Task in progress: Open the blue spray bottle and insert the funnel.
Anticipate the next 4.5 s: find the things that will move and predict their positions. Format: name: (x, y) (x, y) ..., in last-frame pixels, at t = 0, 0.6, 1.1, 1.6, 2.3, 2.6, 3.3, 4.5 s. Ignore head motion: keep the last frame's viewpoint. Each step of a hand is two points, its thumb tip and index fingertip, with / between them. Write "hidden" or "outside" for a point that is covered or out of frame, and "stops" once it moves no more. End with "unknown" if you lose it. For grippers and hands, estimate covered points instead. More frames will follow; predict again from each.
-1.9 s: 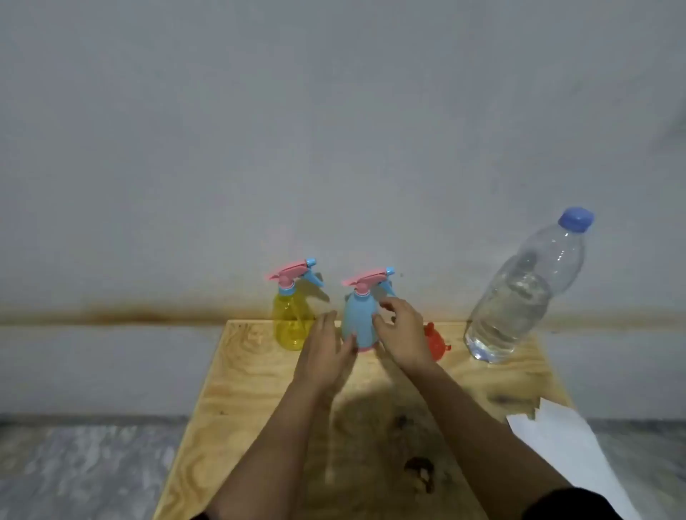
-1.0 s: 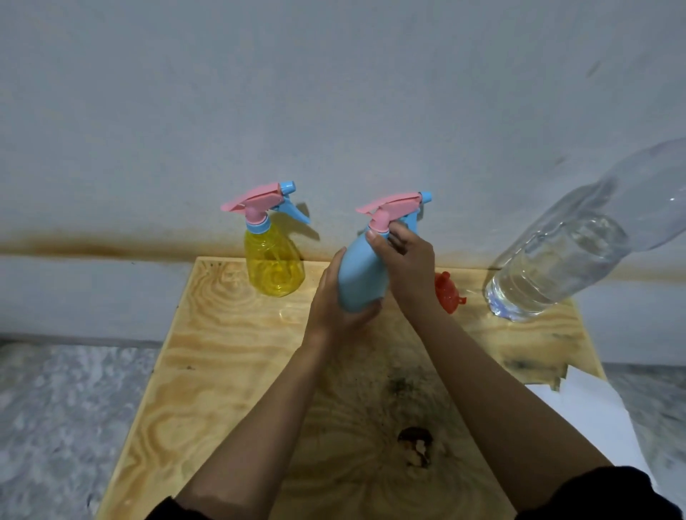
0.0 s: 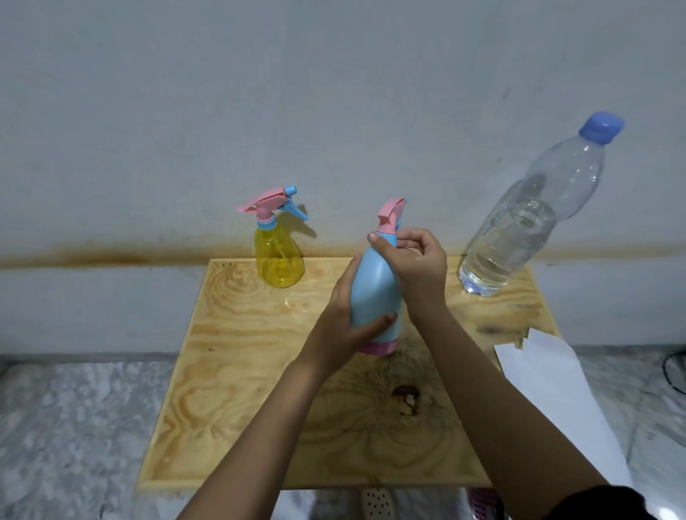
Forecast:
blue spray bottle body: (376, 292) (367, 297) (358, 293) (350, 316) (326, 325) (324, 329) stops
pink and blue spray head: (391, 214) (374, 207) (388, 202) (433, 166) (389, 303) (376, 313) (369, 322) (369, 322)
left hand: (398, 309)/(359, 253) (391, 320)/(350, 253) (380, 317)/(342, 249) (370, 342)/(337, 277) (347, 349)/(309, 293) (349, 350)/(308, 297) (344, 350)/(305, 302) (344, 355)/(304, 304)
right hand: (372, 233)/(390, 237) (384, 239)/(374, 231) (368, 238)/(357, 230) (407, 188)/(394, 186) (377, 321)/(380, 327) (368, 329)/(375, 327) (403, 289)/(433, 257) (396, 293)/(425, 260)

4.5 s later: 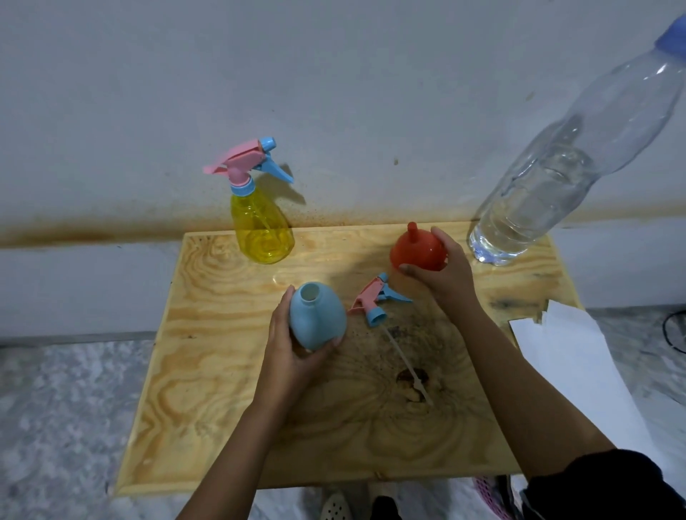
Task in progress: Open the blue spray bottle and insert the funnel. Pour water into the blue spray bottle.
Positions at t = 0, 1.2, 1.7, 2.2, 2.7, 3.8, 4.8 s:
red funnel: (418, 250) (331, 275) (313, 273) (303, 287) (291, 289) (300, 293) (300, 293)
blue bottle cap: (675, 38) (675, 38) (675, 38) (675, 38) (675, 38) (675, 38) (679, 56)
left hand: (341, 341)/(291, 285) (336, 332)/(309, 284) (336, 332)/(307, 283) (334, 331)/(309, 285) (329, 341)/(299, 299) (441, 407)/(406, 351) (661, 154)/(624, 65)
right hand: (400, 266)/(432, 227) (352, 288)/(324, 239) (343, 308)/(309, 249) (300, 326)/(285, 290) (293, 326)/(289, 309) (536, 405)/(534, 351) (532, 208)/(575, 167)

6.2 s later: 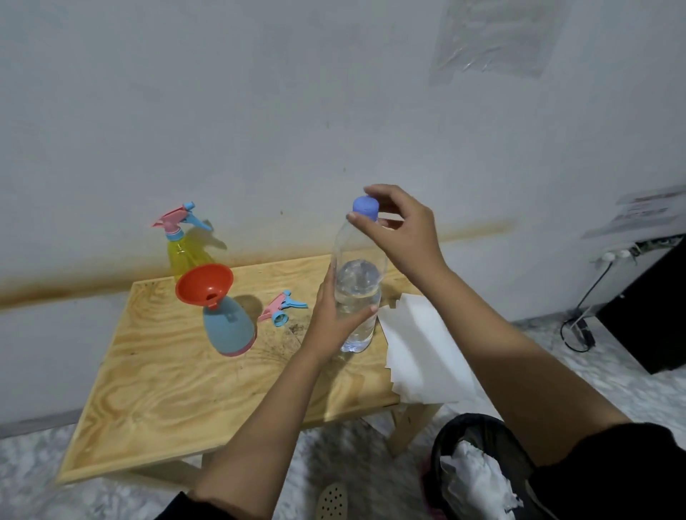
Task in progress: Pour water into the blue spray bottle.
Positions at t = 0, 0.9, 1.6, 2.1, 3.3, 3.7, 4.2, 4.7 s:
clear plastic water bottle: (358, 279) (340, 279) (336, 275) (335, 275) (335, 269) (334, 266) (336, 265) (315, 257)
blue bottle cap: (366, 207) (339, 205) (334, 199) (335, 202) (363, 333) (341, 367) stops
left hand: (380, 304)/(336, 254) (351, 303)/(320, 253) (349, 298)/(315, 251) (347, 300)/(317, 251) (348, 301)/(317, 255) (348, 299)/(317, 253) (353, 262)/(303, 206) (316, 238)/(275, 194)
right hand: (349, 215)/(362, 194) (321, 211)/(339, 198) (321, 205)/(332, 188) (327, 212)/(324, 190) (358, 339)/(361, 325) (333, 378)/(341, 360) (317, 309)/(352, 260) (296, 293)/(333, 240)

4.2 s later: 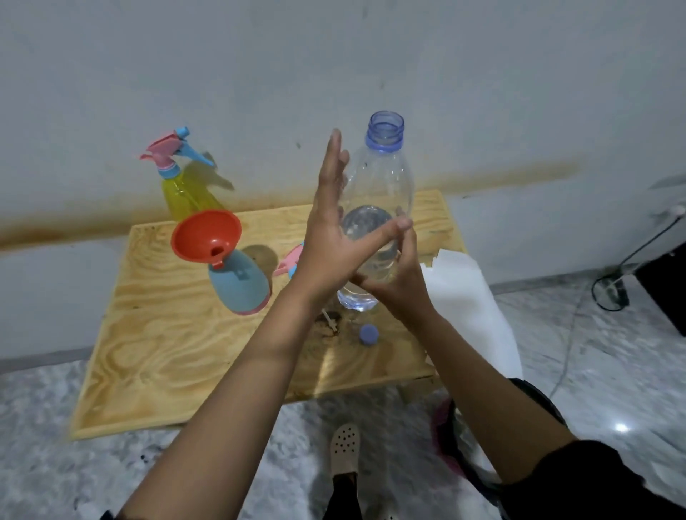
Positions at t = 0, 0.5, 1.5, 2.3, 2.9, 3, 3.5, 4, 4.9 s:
clear plastic water bottle: (372, 218) (344, 204) (341, 219) (370, 218) (367, 206) (368, 204) (366, 206) (368, 208) (360, 203)
left hand: (404, 217)/(335, 132) (352, 181)/(295, 112) (294, 180)/(234, 177) (282, 213)/(250, 219) (275, 212)/(249, 216) (275, 210)/(249, 214) (274, 214)/(247, 220) (278, 216)/(253, 224) (321, 149)/(265, 118)
right hand: (345, 272)/(391, 210) (319, 251)/(367, 183) (351, 259)/(338, 163) (372, 248)/(326, 166) (369, 239)/(314, 159) (370, 238)/(315, 159) (369, 241)/(315, 162) (371, 244)/(317, 165) (360, 245)/(360, 142)

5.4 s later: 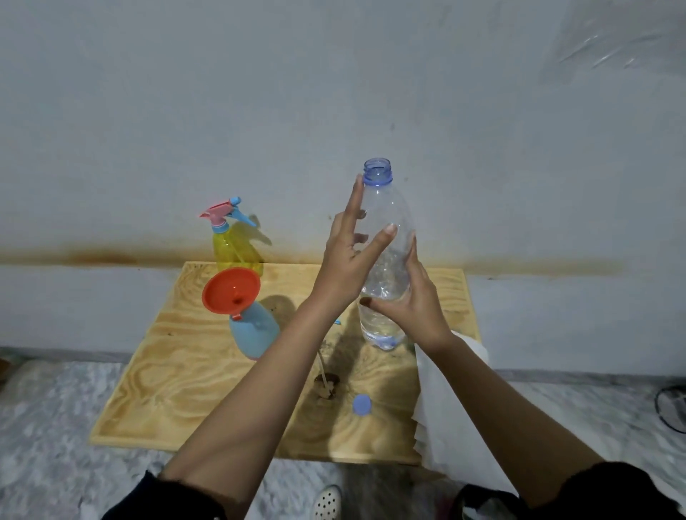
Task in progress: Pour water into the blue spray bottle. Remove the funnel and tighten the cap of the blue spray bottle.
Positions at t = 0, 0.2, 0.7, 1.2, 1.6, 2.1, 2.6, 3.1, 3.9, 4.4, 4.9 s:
red funnel: (232, 292) (232, 292) (232, 292) (232, 292) (232, 292) (232, 292) (232, 289) (225, 283) (219, 286) (221, 282) (277, 288)
clear plastic water bottle: (384, 257) (386, 265) (397, 281) stops
left hand: (392, 222)/(356, 173) (398, 234)/(365, 183) (411, 264)/(383, 211) (418, 280)/(388, 217) (379, 321)/(350, 277) (250, 342)/(217, 313) (263, 331)/(252, 302) (262, 329)/(251, 297) (259, 331)/(246, 300) (254, 327)/(244, 301) (254, 327)/(246, 301)
right hand: (358, 297)/(412, 229) (362, 301)/(412, 238) (366, 313)/(415, 257) (379, 323)/(411, 280) (395, 354)/(407, 328) (235, 332)/(286, 297) (209, 305)/(261, 263) (198, 298)/(251, 257) (199, 306)/(249, 258) (199, 301)/(252, 257) (259, 299)/(310, 266)

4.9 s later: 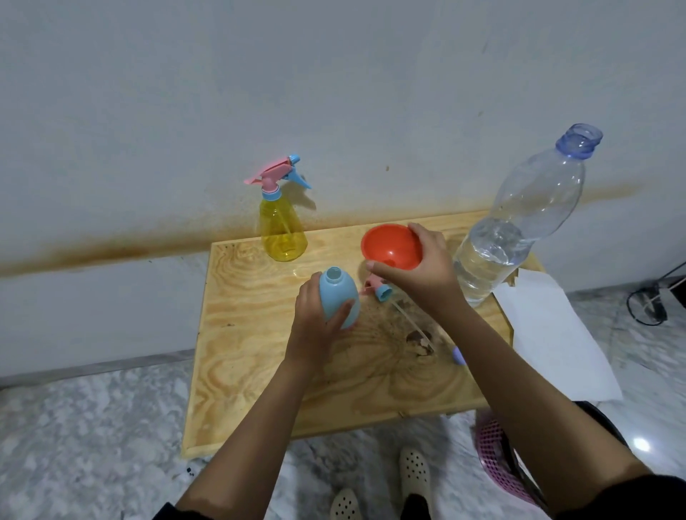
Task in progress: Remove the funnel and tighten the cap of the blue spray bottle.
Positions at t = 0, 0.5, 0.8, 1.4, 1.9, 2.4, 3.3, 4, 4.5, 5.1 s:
blue spray bottle body: (339, 297) (335, 300) (320, 301) (318, 303) (319, 302) (319, 302) (328, 293) (335, 281) (358, 279) (364, 280)
pink and blue spray head: (376, 285) (376, 285) (376, 285) (374, 274) (346, 215) (323, 156) (319, 230) (329, 189) (376, 175) (365, 183)
red funnel: (391, 248) (414, 281) (411, 280) (428, 279) (428, 279) (428, 279) (428, 279) (428, 279) (428, 279) hidden
left hand: (353, 297)/(323, 273) (346, 298)/(315, 271) (332, 298)/(300, 275) (329, 303)/(298, 276) (334, 301)/(300, 275) (332, 302)/(302, 275) (344, 306)/(303, 262) (364, 296)/(312, 240) (391, 289)/(328, 237) (395, 290)/(332, 236)
right hand: (370, 264)/(409, 220) (394, 293)/(431, 253) (393, 287)/(421, 248) (376, 288)/(383, 275) (348, 239)/(348, 229) (319, 199)/(322, 172) (321, 261)/(315, 246) (334, 216)/(320, 218) (343, 218)/(342, 204) (366, 223)/(380, 200)

